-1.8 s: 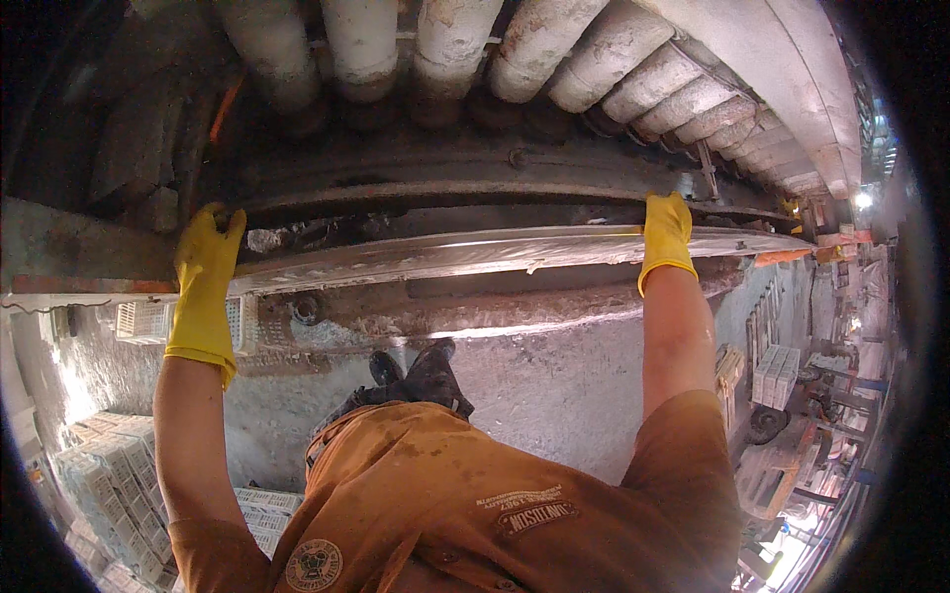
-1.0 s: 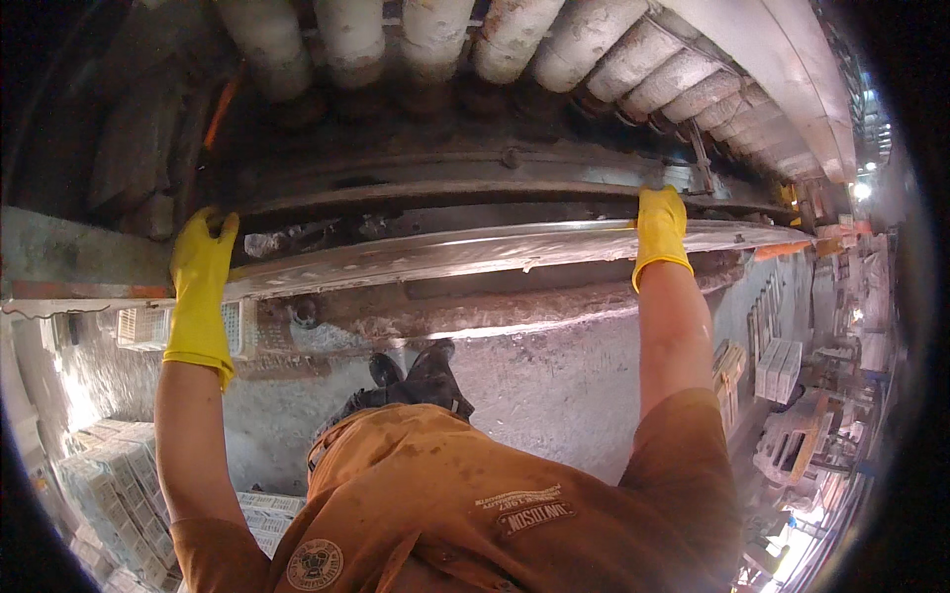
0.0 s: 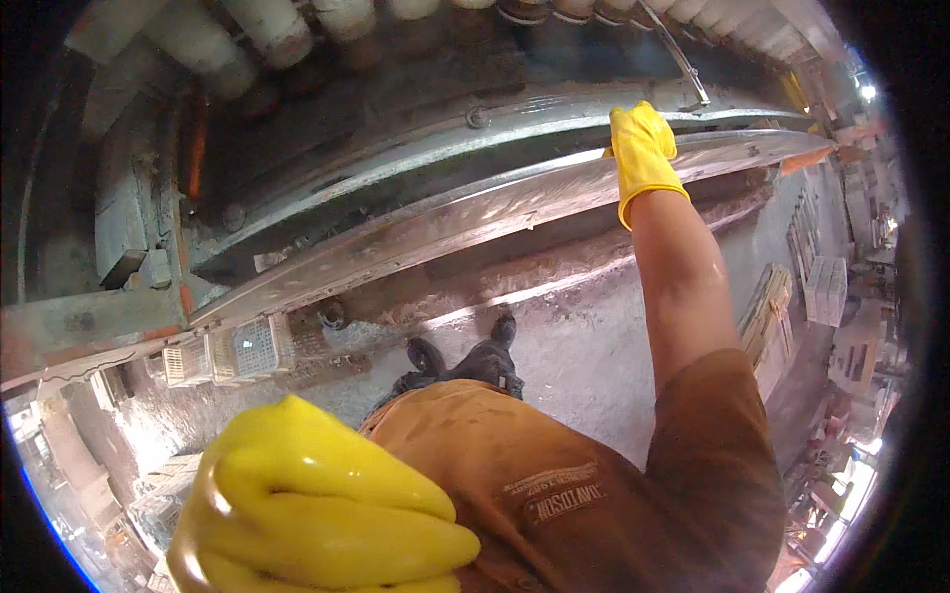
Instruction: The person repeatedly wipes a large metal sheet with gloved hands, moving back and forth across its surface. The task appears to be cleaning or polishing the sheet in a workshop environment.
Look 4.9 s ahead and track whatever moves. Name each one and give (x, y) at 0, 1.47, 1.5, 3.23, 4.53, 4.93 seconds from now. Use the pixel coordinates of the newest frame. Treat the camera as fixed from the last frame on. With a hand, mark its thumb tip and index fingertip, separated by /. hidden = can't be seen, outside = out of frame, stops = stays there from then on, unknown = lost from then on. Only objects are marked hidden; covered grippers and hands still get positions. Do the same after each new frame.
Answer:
long metal sheet panel: (430, 225) (495, 212) (488, 206) (517, 207) (497, 209) (499, 204)
left hand: outside (242, 224)/(232, 243) (242, 225)/(232, 244) (230, 229)/(219, 243) (225, 236)/(214, 250) (229, 228)/(223, 244)
right hand: (617, 116)/(630, 121) (607, 160)/(621, 130) (607, 172)/(620, 136) unknown

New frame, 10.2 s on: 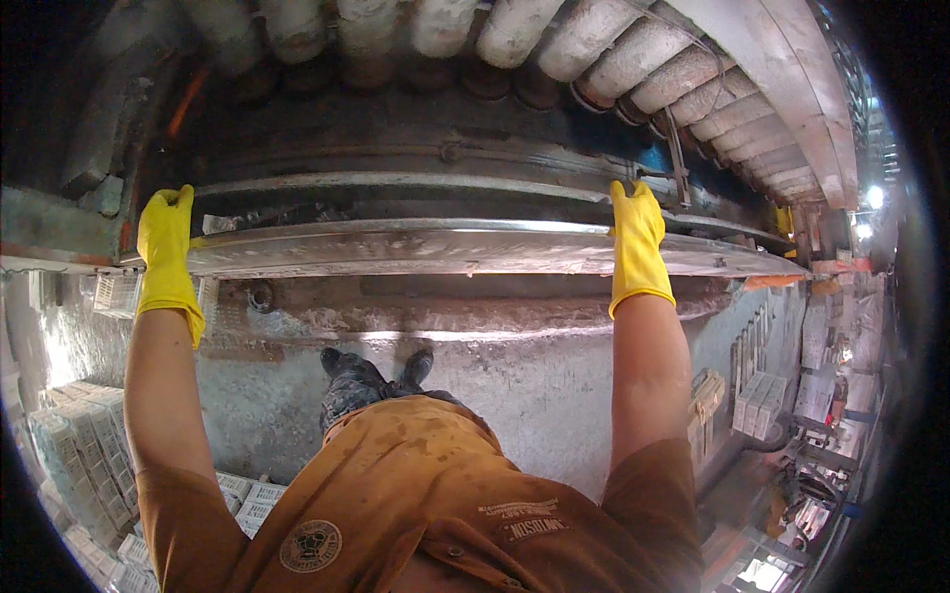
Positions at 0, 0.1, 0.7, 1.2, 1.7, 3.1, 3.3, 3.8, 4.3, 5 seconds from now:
long metal sheet panel: (433, 248) (435, 248) (422, 247) (419, 248) (416, 248) (413, 248) (416, 248) (421, 248) (420, 244) (436, 239)

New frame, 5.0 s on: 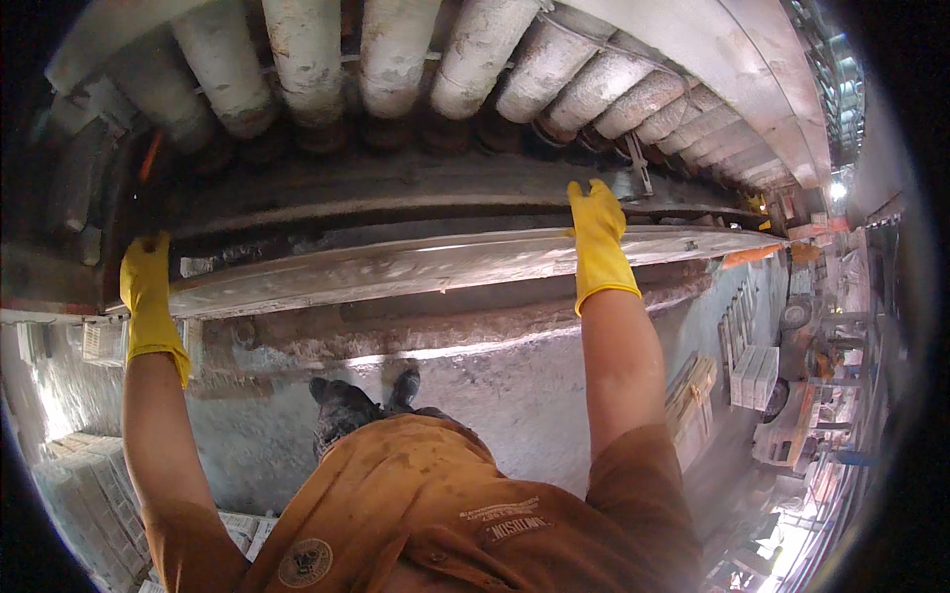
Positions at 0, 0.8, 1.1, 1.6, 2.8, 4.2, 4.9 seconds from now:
long metal sheet panel: (404, 267) (405, 272) (406, 270) (407, 274) (405, 274) (377, 278) (372, 278)

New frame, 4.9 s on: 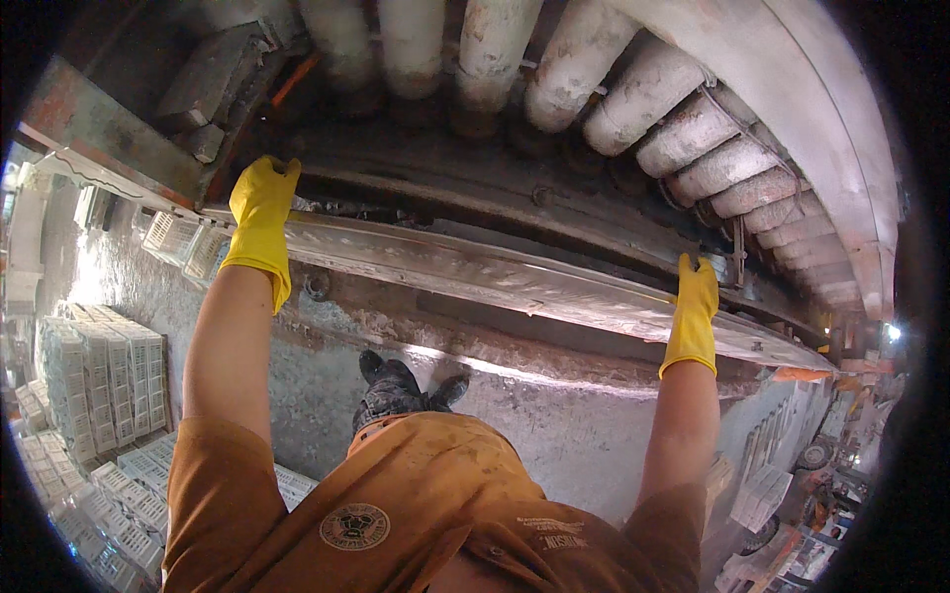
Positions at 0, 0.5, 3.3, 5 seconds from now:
long metal sheet panel: (490, 276) (519, 282) (538, 289) (535, 291)

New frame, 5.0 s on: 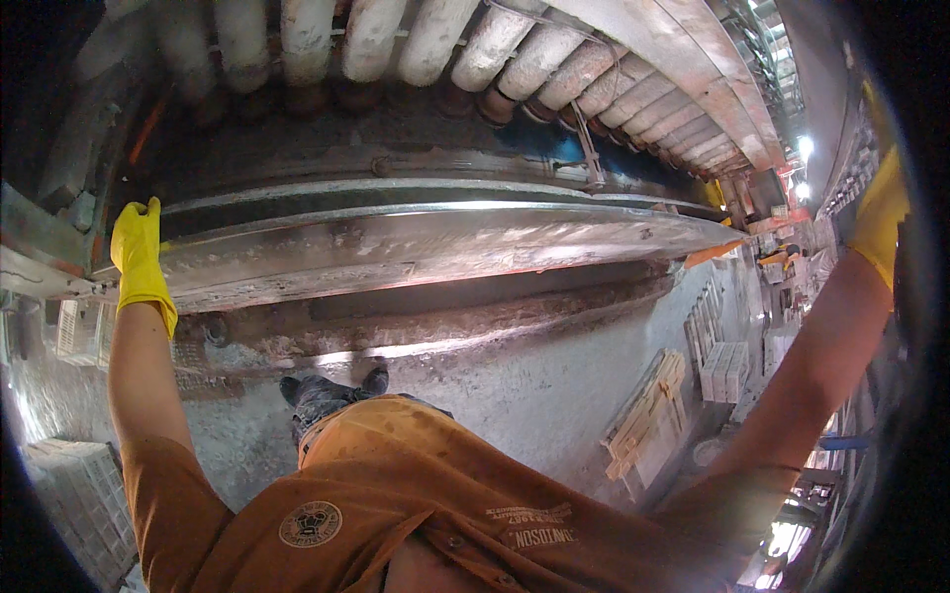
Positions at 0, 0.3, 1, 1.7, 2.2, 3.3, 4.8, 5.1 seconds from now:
left hand: (156, 196)/(144, 210) (148, 200)/(137, 214) (134, 211)/(119, 218) (140, 207)/(133, 220) stops

